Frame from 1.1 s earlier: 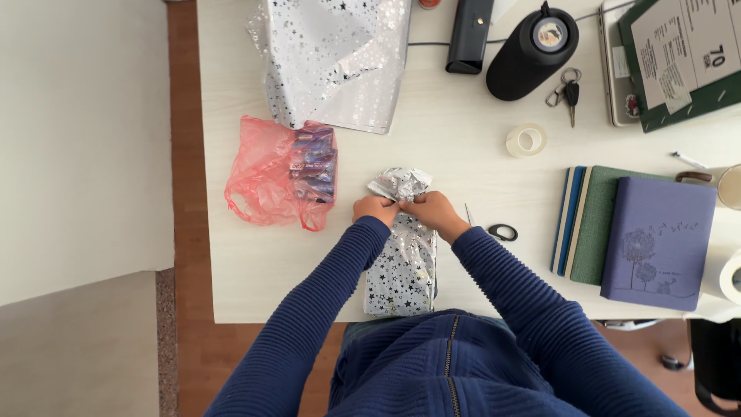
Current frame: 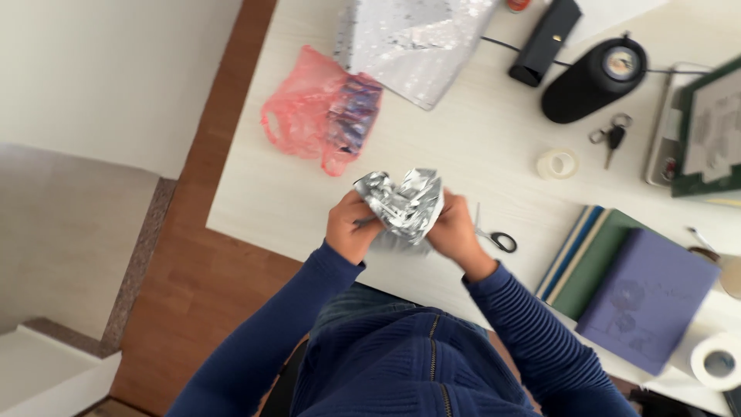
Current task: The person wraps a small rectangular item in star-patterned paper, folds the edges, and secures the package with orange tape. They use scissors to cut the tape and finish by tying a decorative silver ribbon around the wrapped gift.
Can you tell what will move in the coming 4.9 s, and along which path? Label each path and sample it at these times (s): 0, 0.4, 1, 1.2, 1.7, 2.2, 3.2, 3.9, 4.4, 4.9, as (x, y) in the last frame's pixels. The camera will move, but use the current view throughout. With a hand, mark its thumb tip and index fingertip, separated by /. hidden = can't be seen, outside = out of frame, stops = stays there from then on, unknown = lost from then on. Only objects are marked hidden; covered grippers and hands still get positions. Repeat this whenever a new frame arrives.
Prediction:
gift wrapped in silver star-patterned paper: (401, 220) (397, 160) (383, 160) (382, 160) (392, 154) (379, 156) (395, 175) (411, 187) (408, 188) (403, 195)
left hand: (386, 220)/(388, 208) (374, 157)/(376, 140) (363, 168)/(365, 151) (363, 168)/(366, 151) (373, 170)/(376, 135) (369, 169)/(371, 157) (378, 179)/(374, 153) (389, 198)/(383, 191) (377, 198)/(369, 195) (375, 212)/(368, 202)
right hand: (406, 217)/(409, 204) (400, 160)/(401, 148) (384, 168)/(384, 154) (384, 169)/(385, 155) (397, 174)/(392, 158) (391, 171)/(389, 161) (412, 182)/(417, 161) (432, 171)/(430, 174) (427, 200)/(443, 186) (419, 217)/(432, 207)

